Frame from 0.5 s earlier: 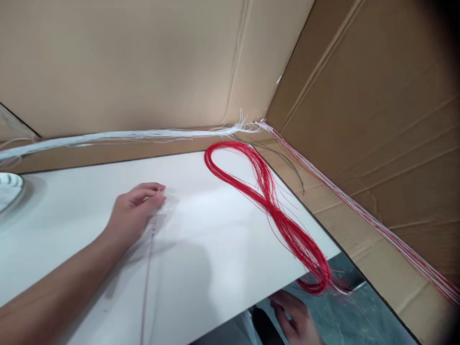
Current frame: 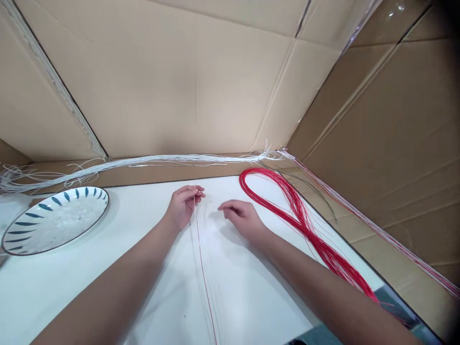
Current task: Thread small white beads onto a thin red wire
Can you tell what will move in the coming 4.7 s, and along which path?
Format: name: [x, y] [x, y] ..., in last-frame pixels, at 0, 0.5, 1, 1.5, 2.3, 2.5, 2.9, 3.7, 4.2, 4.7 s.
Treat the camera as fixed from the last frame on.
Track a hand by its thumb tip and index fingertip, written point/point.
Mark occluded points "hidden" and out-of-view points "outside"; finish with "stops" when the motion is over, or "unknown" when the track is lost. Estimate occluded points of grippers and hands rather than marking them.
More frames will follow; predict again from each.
thin red wire strung with beads: [200, 251] [166, 239] [176, 233] [172, 228] stops
left hand: [195, 182]/[199, 182] [159, 188]/[161, 196] [180, 199]/[178, 206] [182, 204]/[179, 211] [186, 207]/[183, 212] stops
right hand: [227, 212]/[218, 214] [207, 201]/[204, 203] [189, 203]/[186, 206] [184, 194]/[187, 194] stops

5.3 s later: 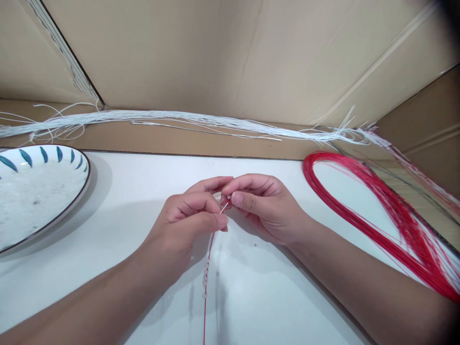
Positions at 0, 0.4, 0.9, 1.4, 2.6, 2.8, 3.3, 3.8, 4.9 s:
thin red wire strung with beads: [206, 276] [207, 276] [209, 275] [208, 276] [217, 267] [216, 269] [229, 267] [215, 270] [213, 269]
left hand: [229, 215]/[225, 233] [228, 216]/[224, 235] [227, 214]/[224, 230] [228, 215]/[223, 231] [231, 206]/[231, 224] [235, 208]/[233, 227] [231, 208]/[226, 206] [230, 205]/[225, 225] [227, 214]/[219, 231]
right hand: [230, 196]/[231, 197] [230, 197]/[230, 197] [227, 201]/[230, 198] [227, 201]/[233, 198] [227, 200]/[226, 192] [228, 192]/[229, 199] [233, 186]/[236, 200] [235, 182]/[238, 190] [230, 186]/[232, 187]

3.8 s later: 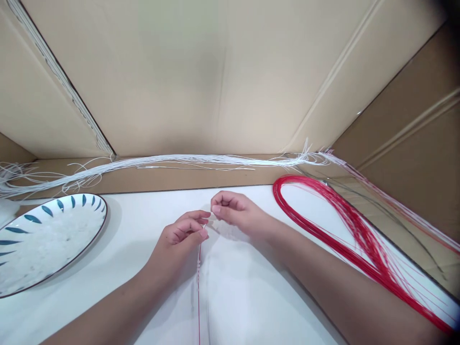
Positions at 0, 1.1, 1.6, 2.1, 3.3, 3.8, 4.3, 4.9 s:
thin red wire strung with beads: [198, 278] [199, 279] [205, 264] [203, 282] [199, 288] stops
left hand: [209, 228]/[206, 244] [209, 235]/[204, 250] [212, 240]/[206, 255] [212, 234]/[207, 249] stops
right hand: [211, 212]/[216, 216] [213, 213]/[216, 214] [215, 214]/[216, 216] [212, 211]/[213, 211] [209, 227]/[211, 225] [209, 225]/[209, 224] [209, 224]/[207, 224] [211, 218]/[210, 221]

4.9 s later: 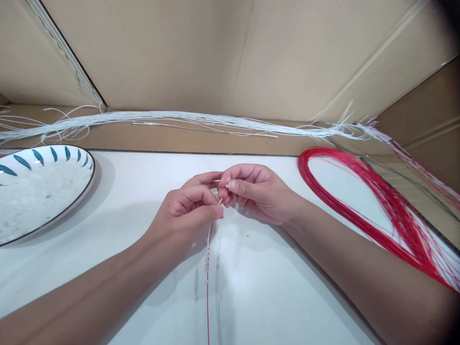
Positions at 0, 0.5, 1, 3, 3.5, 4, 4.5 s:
thin red wire strung with beads: [208, 266] [208, 265] [208, 265] [227, 251] [207, 274] [208, 268] [203, 264]
small white bead: hidden hidden hidden hidden [239, 172] [230, 190] [225, 195]
left hand: [223, 207]/[218, 223] [223, 207]/[219, 222] [225, 204]/[221, 222] [229, 188]/[231, 180] [221, 199]/[215, 214] [225, 204]/[222, 219] [222, 207]/[217, 223]
right hand: [227, 183]/[224, 188] [229, 178]/[224, 187] [228, 174]/[224, 187] [110, 152]/[131, 148] [237, 172]/[235, 172] [232, 186]/[227, 188] [225, 190]/[222, 194]

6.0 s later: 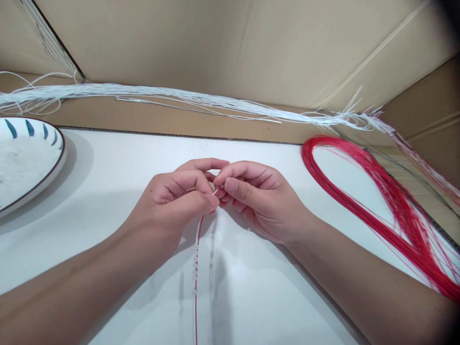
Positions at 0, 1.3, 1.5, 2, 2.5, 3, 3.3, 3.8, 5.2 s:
thin red wire strung with beads: [196, 266] [199, 269] [200, 267] [212, 263] [214, 267] [217, 255] [219, 257] [204, 253] [202, 268]
left hand: [220, 194]/[214, 213] [223, 196]/[208, 220] [221, 195]/[210, 220] [232, 194]/[226, 214] [229, 180]/[226, 205] [221, 213]/[230, 201] [226, 189]/[223, 208] [218, 189]/[213, 213] [220, 201]/[214, 219]
right hand: [223, 180]/[219, 185] [221, 190]/[227, 186] [221, 191]/[225, 189] [224, 185]/[226, 174] [223, 187]/[230, 170] [232, 172]/[242, 153] [228, 170]/[237, 152] [237, 188]/[227, 184] [233, 174]/[231, 175]

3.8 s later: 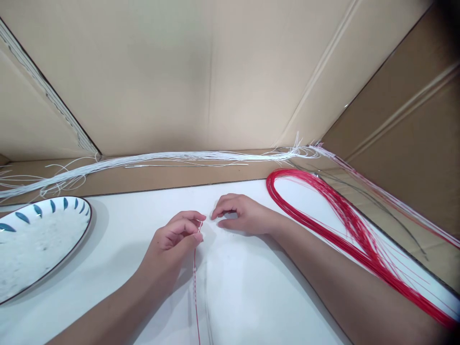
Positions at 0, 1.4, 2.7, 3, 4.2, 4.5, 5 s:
thin red wire strung with beads: [195, 280] [193, 291] [195, 292] [194, 292] [192, 294] stops
left hand: [201, 230]/[199, 248] [203, 239]/[199, 253] [205, 237]/[199, 252] [205, 240]/[200, 254] stops
right hand: [220, 224]/[213, 222] [206, 220]/[206, 220] [206, 224]/[210, 219] [206, 227]/[210, 220] [205, 228]/[212, 220] stops

